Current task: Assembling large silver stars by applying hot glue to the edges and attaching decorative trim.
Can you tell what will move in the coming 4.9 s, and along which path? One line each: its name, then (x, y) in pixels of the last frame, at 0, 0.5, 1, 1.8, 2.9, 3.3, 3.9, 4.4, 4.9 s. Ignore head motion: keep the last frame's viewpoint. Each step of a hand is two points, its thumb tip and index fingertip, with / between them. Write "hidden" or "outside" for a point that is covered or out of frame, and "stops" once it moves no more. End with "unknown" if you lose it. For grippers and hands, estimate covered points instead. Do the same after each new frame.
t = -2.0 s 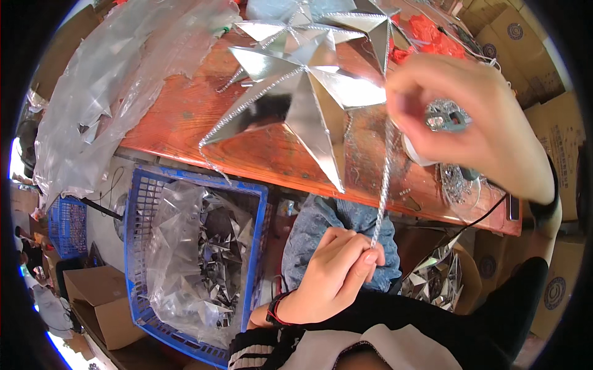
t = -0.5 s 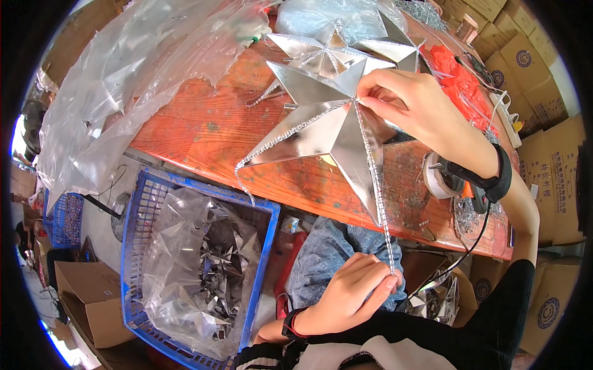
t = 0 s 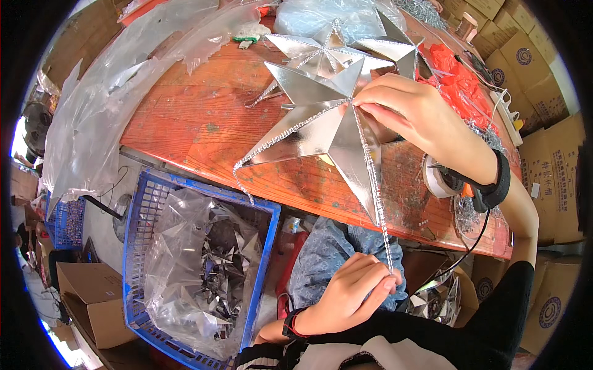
large silver star: (345, 111) (345, 111) (345, 111) (345, 111) (345, 111) (345, 110) (358, 111) (360, 120) (360, 120)
silver trim strand: (373, 183) (372, 184) (369, 181) (370, 182) (354, 161) (354, 164) (333, 162) (304, 153) (306, 150)
green hot glue gun: (459, 179) (459, 179) (459, 179) (459, 179) (459, 179) (473, 170) (511, 174) (490, 152) (456, 118)
left hand: (389, 278)/(387, 286) (386, 277)/(384, 282) (379, 272)/(376, 281) (381, 269)/(377, 274) (369, 218)/(334, 191) (364, 187)/(329, 166) (339, 201)/(308, 166) (298, 196)/(273, 149) (243, 203)/(239, 187)
right hand: (374, 118)/(369, 104) (374, 118)/(369, 105) (372, 120)/(373, 110) (373, 118)/(372, 109) (481, 175)/(486, 170) (475, 192)/(480, 182) (491, 201)/(493, 186) (463, 186)/(460, 163) (445, 152)/(440, 160)

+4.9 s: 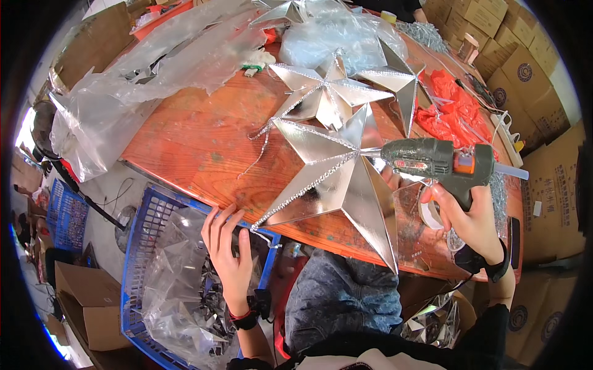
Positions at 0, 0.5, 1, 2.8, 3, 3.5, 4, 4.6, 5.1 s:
green hot glue gun: (443, 163) (443, 160) (460, 221) (471, 267) (470, 268) (479, 235) (457, 204) stops
silver trim strand: hidden hidden hidden hidden hidden hidden hidden (500, 206) (531, 183)
left hand: (243, 231)/(240, 216) (241, 230)/(241, 215) (237, 228)/(238, 213) (230, 226)/(231, 209) (231, 224)/(227, 209) (228, 223)/(225, 210) (223, 224)/(218, 211) (226, 224)/(221, 209) (225, 224)/(224, 211)
right hand: (438, 187)/(433, 195) (439, 183)/(436, 201) (453, 245)/(456, 218) (468, 305)/(475, 262) (468, 297)/(470, 261) (473, 251)/(479, 239) (467, 211)/(472, 207) (493, 203)/(493, 197) (539, 176)/(535, 170)

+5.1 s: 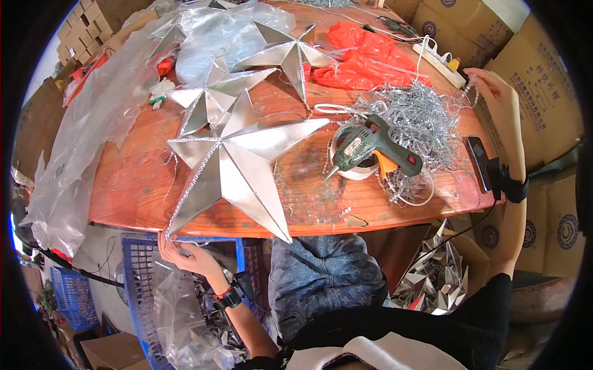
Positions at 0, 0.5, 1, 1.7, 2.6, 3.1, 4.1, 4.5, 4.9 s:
silver trim strand: (470, 91) (476, 77) (453, 136) (382, 246) (376, 245) (373, 242) (371, 246) (369, 246) (366, 247)
left hand: (177, 243)/(171, 232) (176, 243)/(171, 233) outside/(160, 353) (364, 266)/(361, 275) (384, 255)/(374, 222) (373, 247)/(369, 239) (367, 254)/(364, 247) (363, 254)/(361, 247) (363, 255)/(358, 248)
right hand: (476, 80)/(470, 75) (489, 62)/(479, 51) (446, 253)/(436, 256) (412, 224)/(405, 221) (387, 242)/(381, 236) (384, 241)/(382, 232) (379, 251)/(378, 236) (377, 251)/(377, 237) (374, 251)/(372, 237)

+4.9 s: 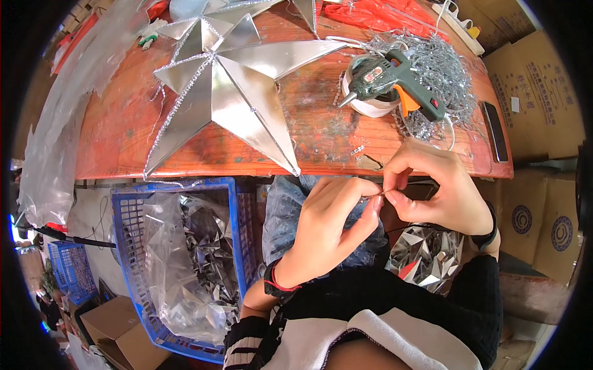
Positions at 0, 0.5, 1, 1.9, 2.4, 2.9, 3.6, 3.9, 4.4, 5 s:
silver trim strand: (382, 194) (380, 198) (368, 189) (298, 120) (296, 119) (294, 121) (296, 125) stops
left hand: (377, 205)/(373, 195) (371, 207)/(369, 199) (351, 226)/(350, 229) (371, 247)/(372, 230) (373, 243)/(373, 225) (373, 242)/(369, 230) (368, 242)/(370, 230) (371, 242)/(373, 231) (365, 236)/(368, 228) (357, 240)/(359, 234)
right hand: (391, 200)/(391, 182) (390, 204)/(388, 186) (400, 152)/(394, 140) (238, 52)/(240, 37) (234, 53)/(236, 39) (237, 50)/(236, 43) (252, 54)/(234, 48) (260, 59)/(234, 50) (253, 59)/(239, 50) (246, 62)/(236, 52)

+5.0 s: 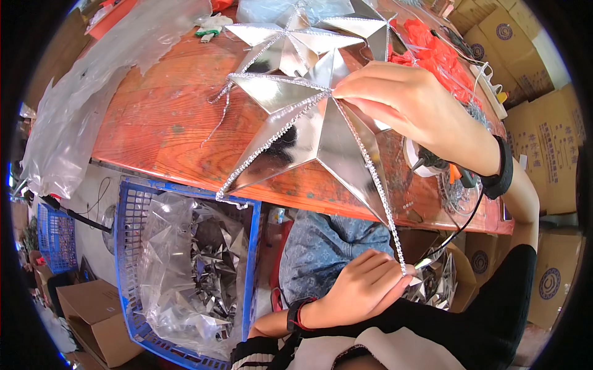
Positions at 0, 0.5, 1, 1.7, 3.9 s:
green hot glue gun: (434, 161) (434, 161) (434, 161) (434, 161) (447, 110)
silver trim strand: (376, 178) (373, 178) (366, 173) (343, 156) (343, 156)
left hand: (399, 278)/(403, 274) (395, 273)/(400, 271) (397, 255)/(399, 252) (375, 217)/(335, 193) (205, 209)/(193, 196)
right hand: (364, 112)/(352, 96) (363, 111)/(353, 94) (365, 110)/(356, 96) (487, 153)/(486, 169) (445, 145)/(437, 126)

